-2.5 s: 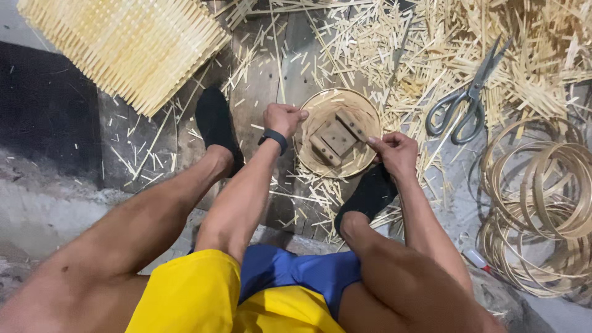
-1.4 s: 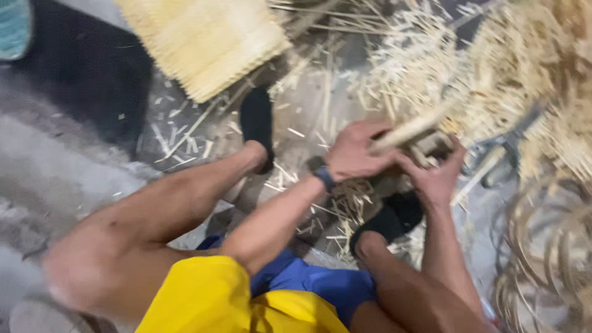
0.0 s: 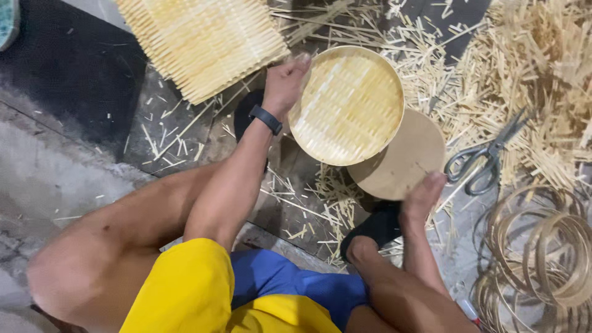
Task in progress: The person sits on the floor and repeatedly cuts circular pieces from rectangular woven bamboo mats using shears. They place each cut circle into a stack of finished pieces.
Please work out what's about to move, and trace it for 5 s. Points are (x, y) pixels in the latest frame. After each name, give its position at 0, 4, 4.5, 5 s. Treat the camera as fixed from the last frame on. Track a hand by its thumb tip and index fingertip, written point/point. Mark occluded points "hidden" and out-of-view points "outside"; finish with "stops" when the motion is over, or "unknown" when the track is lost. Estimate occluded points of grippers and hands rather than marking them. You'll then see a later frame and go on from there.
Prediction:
round woven bamboo tray: (346, 105) hidden hidden outside
round wooden mold with block handle: (400, 155) (397, 136) stops

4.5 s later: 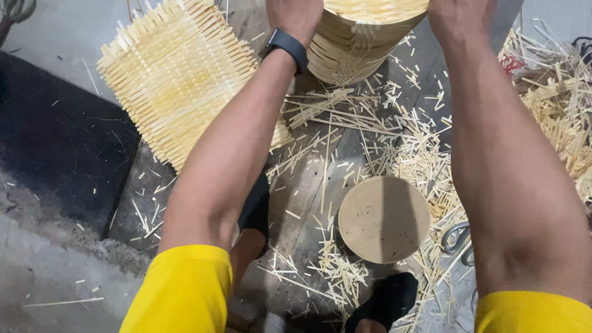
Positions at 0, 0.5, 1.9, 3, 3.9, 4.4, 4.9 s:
woven bamboo mat: (185, 83) (185, 83) (185, 83) (425, 222) (389, 219) (388, 215) (388, 215)

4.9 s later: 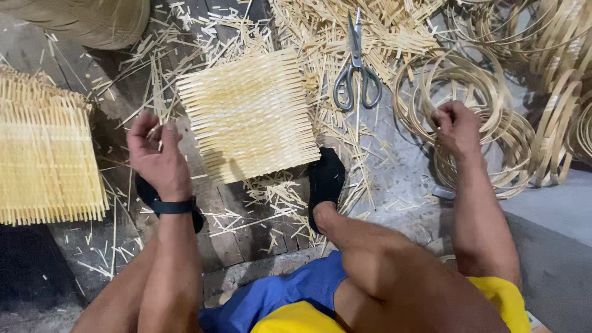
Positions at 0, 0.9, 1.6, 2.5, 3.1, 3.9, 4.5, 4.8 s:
bamboo hoop: (462, 95) (424, 51) (311, 120) (237, 119) (245, 117) stops
left hand: (170, 125)/(148, 114) (350, 110)/(358, 102) (233, 113)/(253, 120) (173, 121)/(175, 117) (201, 130)/(196, 122) (204, 129)/(197, 123) (206, 128)/(198, 122) (207, 93)/(193, 80)
right hand: (441, 111)/(442, 109) (485, 80)/(483, 85) (379, 78)/(363, 94) (294, 94)/(298, 78) (287, 99)/(292, 92) (290, 99)/(293, 90) (292, 99)/(293, 90) (274, 122)/(280, 99)

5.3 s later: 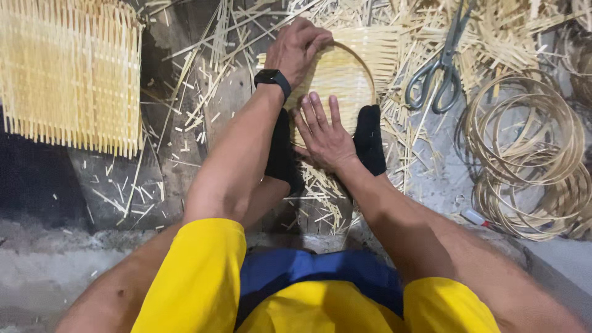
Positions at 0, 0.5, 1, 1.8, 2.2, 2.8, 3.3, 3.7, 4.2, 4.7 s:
round wooden mold with block handle: hidden hidden hidden hidden (342, 104) (312, 136) (317, 126) (329, 121) (336, 116) (340, 119)
woven bamboo mat: (333, 88) (329, 100) (325, 106) (331, 116) (353, 117) (317, 132) (321, 122) (331, 117) (336, 112) (340, 116)
bamboo hoop: (328, 95) (329, 99) (326, 106) (331, 118) (353, 122) (317, 139) (320, 127) (330, 122) (336, 116) (340, 119)
large metal shears: (446, 59) (446, 59) (446, 59) (446, 59) (446, 59) (446, 59) (446, 59) (455, 78) (459, 96) (400, 122)
left hand: (325, 40)/(326, 36) (331, 38)/(322, 50) (320, 37)/(308, 21) (324, 87)/(306, 55) (330, 127)/(343, 118) (261, 148)/(258, 142) (247, 117)/(238, 111) (360, 125)/(309, 99) (351, 143)/(324, 87) (347, 148)/(330, 86)
right hand: (295, 150)/(296, 110) (349, 50)/(346, 48) (333, 28)/(328, 42) (385, 59)/(388, 44) (478, 180)/(482, 170) (290, 153)/(324, 103) (300, 132)/(334, 76) (435, 106)/(469, 92) (429, 133)/(447, 120) (398, 140)/(421, 132)

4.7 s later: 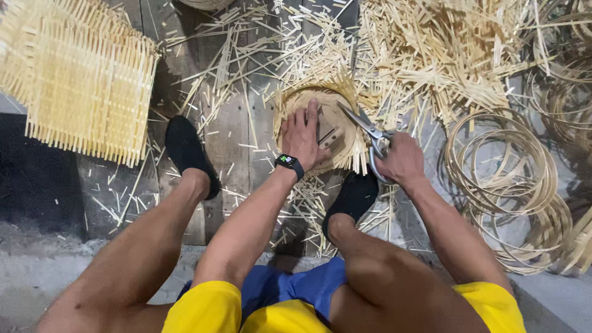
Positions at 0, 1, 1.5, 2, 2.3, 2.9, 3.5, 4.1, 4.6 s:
woven bamboo mat: (320, 126) (319, 127) (322, 130) (324, 137) (320, 138) stops
large metal shears: (375, 135) (378, 119) (387, 120) (381, 123) (372, 118) (375, 120) (358, 113) (372, 120) (372, 118)
left hand: (326, 154)/(310, 98) (335, 152)/(312, 104) (338, 155)/(312, 103) (329, 168)/(326, 109) (317, 162)/(332, 112) (334, 154)/(313, 114) (326, 166)/(329, 136) (340, 156)/(315, 110) (328, 168)/(330, 116)
right hand: (372, 150)/(393, 145) (387, 131)/(400, 126) (385, 136)/(409, 120) (387, 138)/(404, 127) (388, 128)/(396, 120) (387, 131)/(399, 122) (368, 133)/(391, 123) (380, 134)/(393, 122) (381, 133)/(392, 114)

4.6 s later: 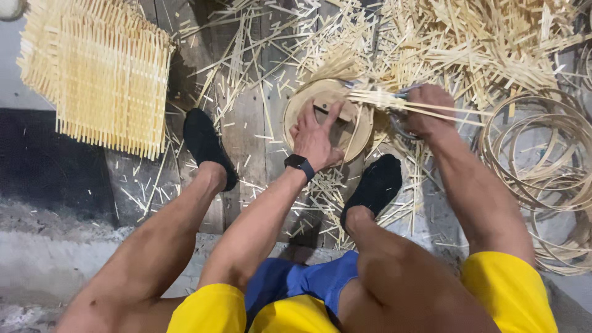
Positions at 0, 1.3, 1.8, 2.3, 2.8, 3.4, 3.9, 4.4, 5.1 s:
round wooden mold with block handle: (329, 120) (329, 129) (331, 132) (335, 136) (331, 137) (330, 116) (328, 111) (357, 100) (422, 109)
woven bamboo mat: (329, 120) (329, 130) (332, 131) (334, 134) (330, 137) (330, 119) (327, 113) (344, 92) (297, 105)
bamboo hoop: (329, 120) (329, 130) (332, 131) (334, 134) (330, 137) (330, 119) (327, 113) (344, 92) (297, 105)
large metal shears: (390, 100) (384, 99) (453, 89) (446, 79) stops
left hand: (339, 155)/(341, 100) (349, 156)/(352, 113) (329, 92)/(323, 79) (340, 93)/(334, 89) (297, 120)/(293, 116) (302, 143)/(310, 142) (299, 138)/(302, 132) (319, 109)/(320, 89) (328, 142)/(324, 122)
right hand: (399, 116)/(413, 95) (400, 108)/(413, 99) (448, 100)/(465, 93) (366, 120)/(373, 123) (367, 136)/(371, 140) (362, 141)/(362, 147) (361, 132)/(377, 124) (342, 124)/(370, 100) (414, 110)/(449, 89)

